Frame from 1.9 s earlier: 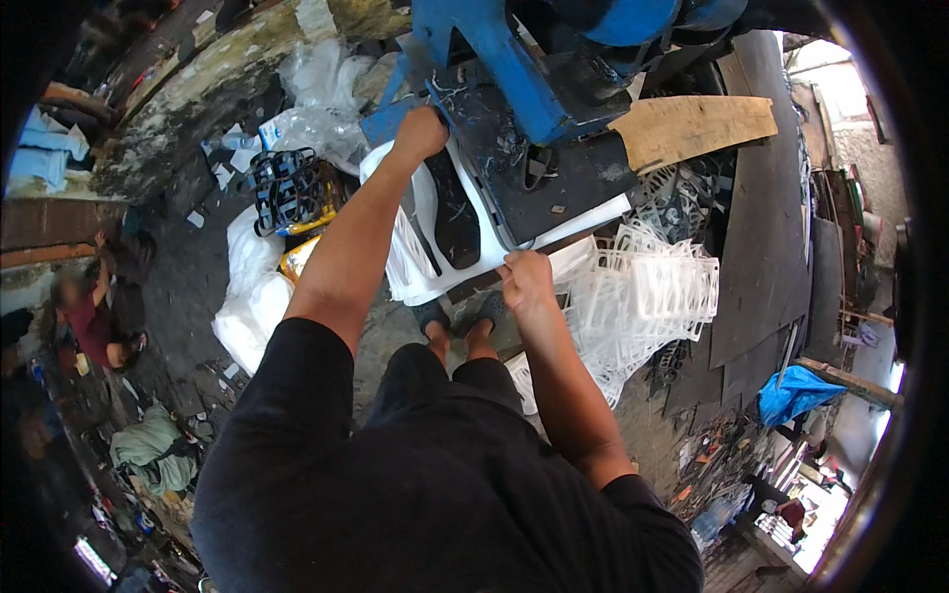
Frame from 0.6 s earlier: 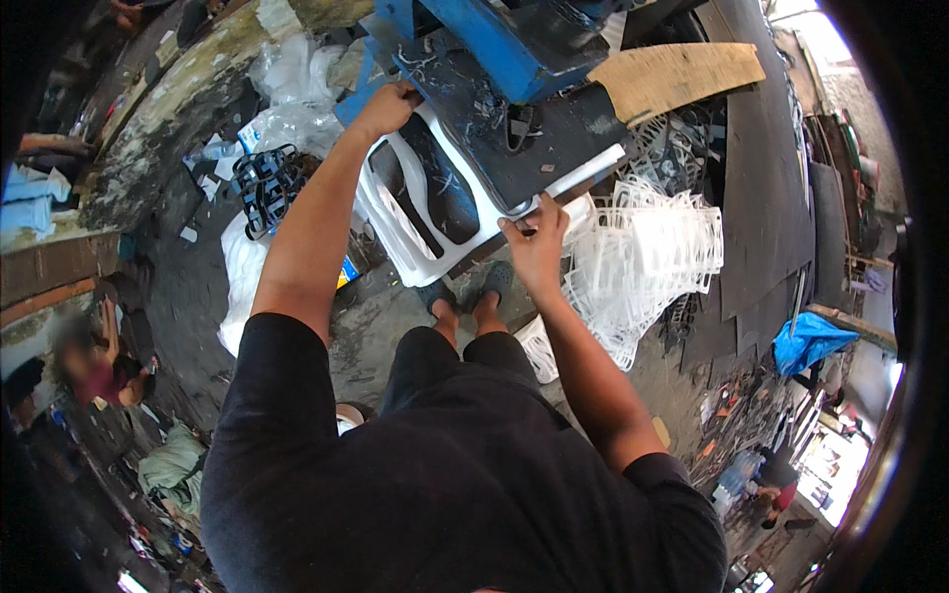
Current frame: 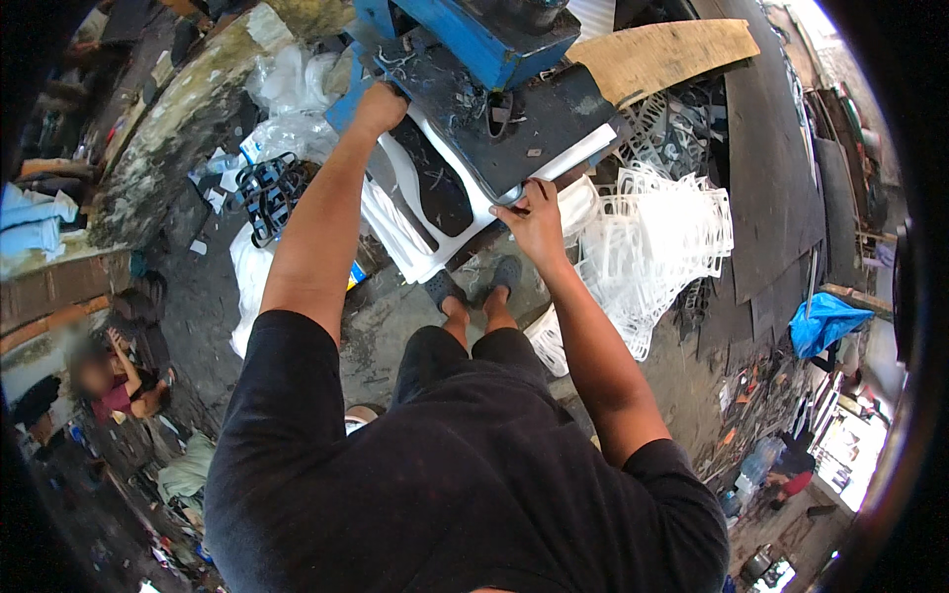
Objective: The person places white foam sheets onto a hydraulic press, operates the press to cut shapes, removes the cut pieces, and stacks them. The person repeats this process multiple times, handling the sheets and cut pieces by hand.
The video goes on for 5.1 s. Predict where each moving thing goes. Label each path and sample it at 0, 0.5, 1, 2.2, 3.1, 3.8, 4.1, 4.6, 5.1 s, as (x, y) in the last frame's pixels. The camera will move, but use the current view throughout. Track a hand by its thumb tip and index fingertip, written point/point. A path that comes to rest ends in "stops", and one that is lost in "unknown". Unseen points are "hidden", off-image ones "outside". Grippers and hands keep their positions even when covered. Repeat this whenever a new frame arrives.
stack of white foam sheets: (449, 196) (450, 181) (425, 186) (471, 185) (471, 185) (471, 185) (471, 185) (476, 208) (456, 207)
sole-shaped metal cutting die: (463, 160) hidden hidden hidden hidden hidden hidden (465, 200) (391, 211)
left hand: (403, 98)/(400, 96) (415, 127)/(426, 128) (399, 88)/(428, 100) unknown
right hand: (496, 211)/(520, 184) (533, 186)/(526, 193) (541, 169)/(533, 169) unknown

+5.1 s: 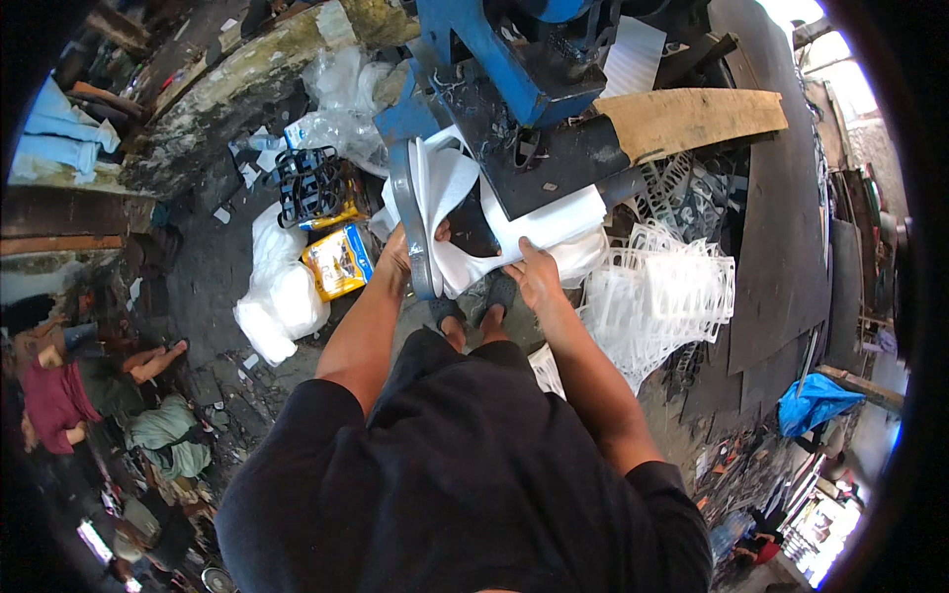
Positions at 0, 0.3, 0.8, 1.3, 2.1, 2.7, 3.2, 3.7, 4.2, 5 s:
stack of white foam sheets: (472, 222) (468, 214) (425, 212) (446, 202) (468, 228) (468, 228) (468, 228) (468, 228) (471, 218) (459, 227)
sole-shaped metal cutting die: (414, 219) (421, 215) (459, 228) (495, 219) (588, 258) (571, 268) (616, 242) (639, 108) (631, 131) (631, 131)
white foam sole cutouts: (433, 208) (443, 202) (466, 225) (505, 222) (574, 264) (595, 249) (583, 243) stops
left hand: (432, 203)/(441, 211) (438, 201)/(451, 205) (437, 161)/(458, 165) (438, 152)/(442, 166) (575, 292)/(565, 229) (565, 300)/(546, 254) (615, 277)/(580, 228) (490, 230)/(469, 218) (471, 205)/(445, 201) (408, 178)/(414, 143)
right hand: (525, 239)/(516, 245) (488, 245)/(510, 274) (466, 186)/(493, 150) (526, 198)/(546, 160) (596, 254)/(601, 235) (612, 244)/(626, 236) (602, 278)/(589, 287) (627, 140)/(645, 121) (560, 206)/(568, 191) (538, 240)/(541, 224)

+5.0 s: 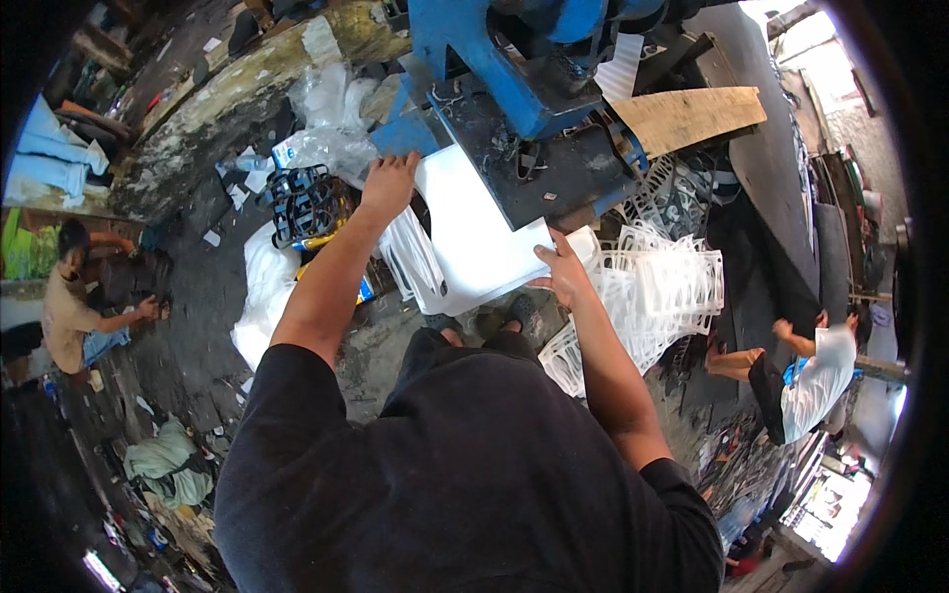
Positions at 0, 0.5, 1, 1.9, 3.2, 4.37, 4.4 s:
stack of white foam sheets: (463, 237) (457, 230) (460, 229) (449, 252) (461, 224) (454, 222) (454, 220)
sole-shaped metal cutting die: (623, 141) (623, 141) (623, 141) (623, 141) (622, 176) (472, 208) (472, 208)
left hand: (408, 191)/(413, 156) (431, 224)/(420, 212) (446, 227)/(435, 211) (442, 236)/(442, 222) (449, 210)/(448, 209) (448, 211)/(451, 202) (448, 210)/(452, 201)
right hand: (539, 247)/(541, 231) (539, 245)/(539, 230) (551, 248)/(557, 233) (432, 179)/(432, 172) (605, 242)/(616, 224) (515, 255)/(527, 256) (519, 253)/(526, 255)

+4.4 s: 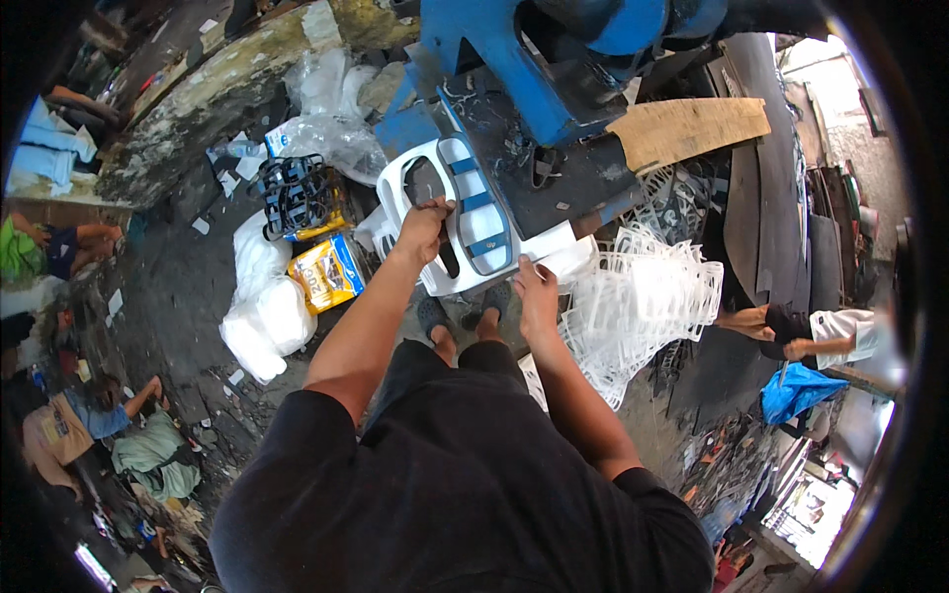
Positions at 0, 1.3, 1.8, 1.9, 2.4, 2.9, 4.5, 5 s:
sole-shaped metal cutting die: (474, 205) (489, 187) (488, 185) (489, 185) (487, 186) (488, 190) hidden hidden
long metal press lever: (776, 18) (776, 18) (776, 18) (776, 18) hidden hidden hidden (731, 185)
left hand: (450, 207)/(454, 197) (456, 135)/(458, 114) (456, 122)/(456, 115) (456, 122)/(456, 116) (451, 114)/(447, 111) (450, 139)/(465, 150) unknown
right hand: (522, 256)/(528, 257) (493, 243)/(520, 228) (504, 249)/(555, 232) (505, 247)/(551, 224) (510, 245)/(544, 224) (545, 232)/(537, 234) unknown

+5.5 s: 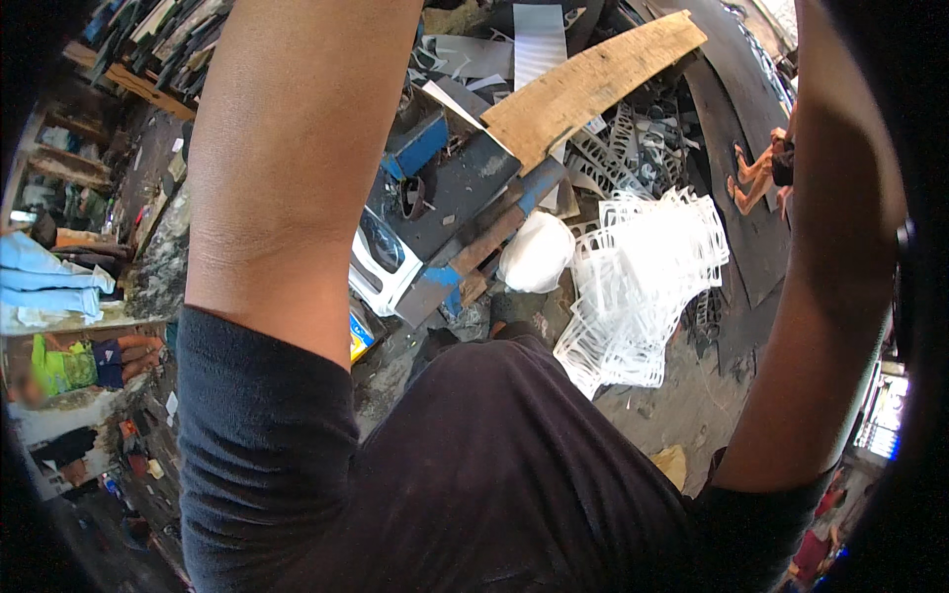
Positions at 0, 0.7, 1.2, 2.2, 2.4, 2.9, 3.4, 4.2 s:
stack of white foam sheets: (381, 264) (381, 264) (381, 264) (393, 291) (407, 283) (412, 273) (389, 265) (389, 265)
sole-shaped metal cutting die: hidden hidden hidden (390, 263) (370, 272) (305, 284) (417, 258) (498, 252)
white foam sole cutouts: hidden hidden hidden (392, 263) (370, 268) (299, 282) (418, 263) (500, 247)
right hand: (665, 47)/(682, 15) outside (474, 241)/(478, 245) (448, 273)/(449, 268) (468, 253)/(471, 250) (489, 231)/(499, 230) (395, 246)/(445, 208) (503, 244)/(510, 223)

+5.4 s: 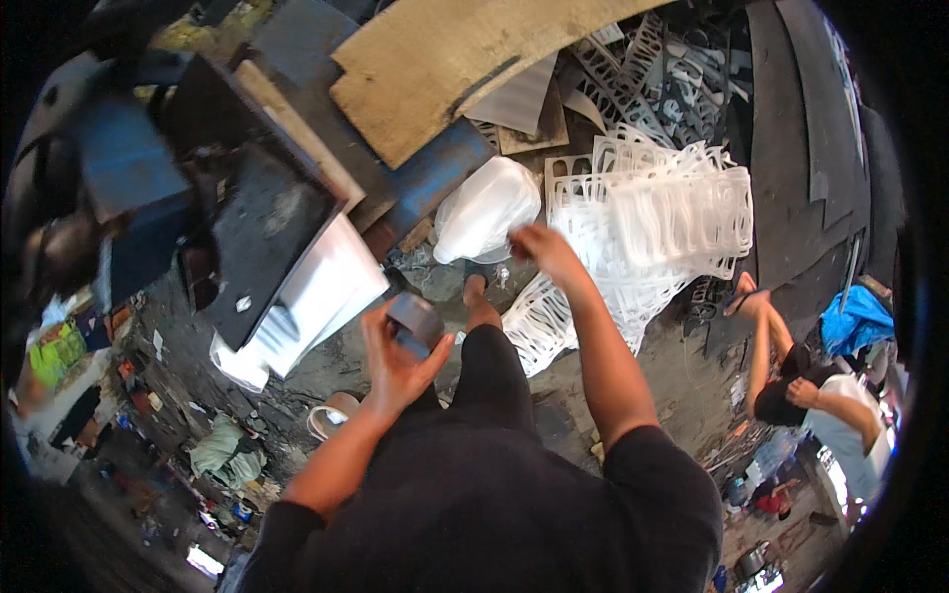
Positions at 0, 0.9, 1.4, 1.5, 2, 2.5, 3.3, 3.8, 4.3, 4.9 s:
stack of white foam sheets: (304, 304) (287, 283) (262, 280) (258, 281) (266, 307) (283, 295) (281, 278) (268, 285) (264, 287) (250, 301)
sole-shaped metal cutting die: (414, 325) (399, 81) (399, 81) (399, 81) (399, 81) (399, 81) (379, 73) (472, 98) (250, 266) (259, 282)
left hand: (449, 343)/(396, 300) (306, 281)/(303, 273) (258, 287)/(269, 270) (253, 287)/(259, 266) (269, 306)/(280, 293) (269, 300)/(269, 282) (260, 289)/(270, 283) (249, 296)/(256, 291) (252, 296)/(258, 284) (222, 282)/(228, 270)
right hand: (522, 232)/(520, 240) (401, 174)/(419, 159) (306, 312)/(312, 290) (302, 315)/(308, 287) (258, 347)/(253, 316) (231, 251)/(240, 227) (358, 198)/(377, 171) (412, 171)/(447, 147) (253, 334)/(261, 325) (274, 330)/(283, 319)

